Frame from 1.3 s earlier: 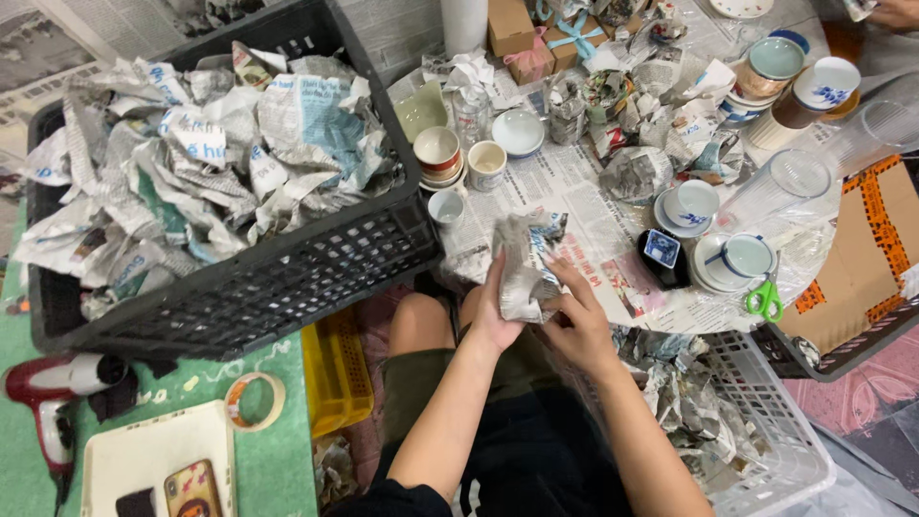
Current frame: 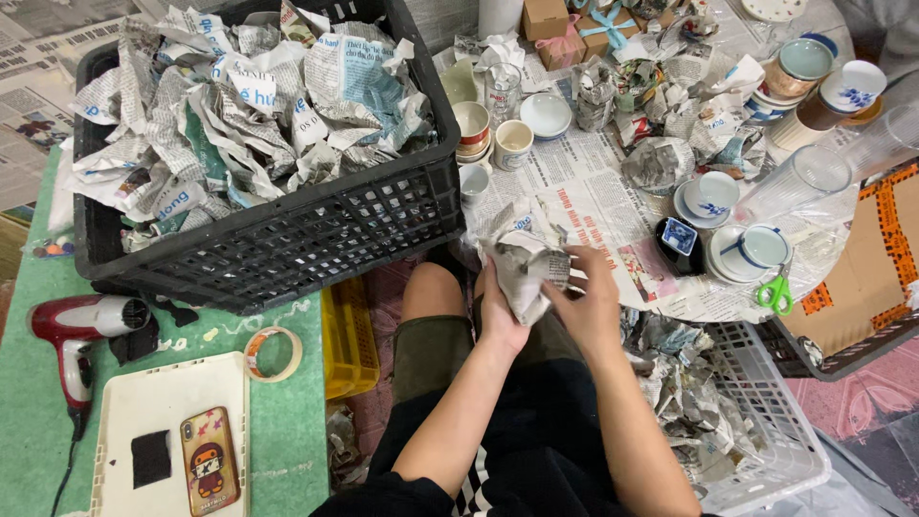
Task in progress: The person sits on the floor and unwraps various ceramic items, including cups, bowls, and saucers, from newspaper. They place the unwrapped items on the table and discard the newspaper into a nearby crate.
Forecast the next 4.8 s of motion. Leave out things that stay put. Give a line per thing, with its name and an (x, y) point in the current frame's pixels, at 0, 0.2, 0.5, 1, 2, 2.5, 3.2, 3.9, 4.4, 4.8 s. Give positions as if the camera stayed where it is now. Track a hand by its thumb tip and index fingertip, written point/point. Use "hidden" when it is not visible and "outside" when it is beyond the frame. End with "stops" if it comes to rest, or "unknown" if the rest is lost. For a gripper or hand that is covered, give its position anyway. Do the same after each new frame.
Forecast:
newspaper wrapping sheet: (523, 261) (523, 264) (518, 265) (529, 259) (480, 259) (491, 254) (503, 248) (510, 239) (454, 252) (375, 85)
small crumpled newspaper wad: hidden hidden hidden hidden (598, 223) (599, 218) (632, 184) (544, 251) (487, 222) hidden
left hand: (487, 261)/(518, 247) (486, 265)/(509, 247) (479, 257)/(509, 242) (480, 259)/(512, 244) (450, 248)/(465, 235) (464, 245)/(479, 233) (472, 241)/(486, 230) (462, 244)/(470, 223) (460, 250)/(462, 219) (340, 93)/(302, 53)
right hand: (547, 283)/(567, 257) (563, 276)/(562, 260) (572, 286)/(562, 272) (568, 282)/(580, 248) (615, 219)/(624, 225) (594, 232)/(599, 212) (652, 188)/(663, 174) (556, 263)/(561, 239) (492, 236)/(500, 212) (416, 163)/(410, 127)

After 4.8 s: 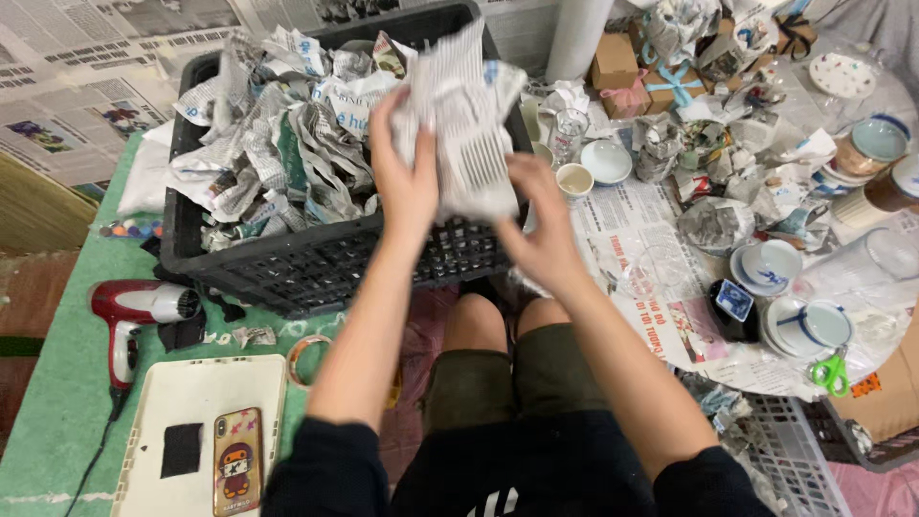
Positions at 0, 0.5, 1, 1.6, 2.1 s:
newspaper wrapping sheet: (459, 126) (426, 142) (419, 145) (425, 132) (415, 149)
small clear glass cup: hidden hidden hidden (617, 296) (649, 274)
left hand: (430, 134)/(404, 95) (422, 140)/(430, 124) (439, 167)/(418, 150) (469, 171)/(470, 134) (595, 278)/(596, 260)
right hand: (499, 211)/(501, 178) (451, 204)/(444, 180) (409, 183)/(409, 174) (606, 291)/(621, 277) (629, 283)/(677, 263)

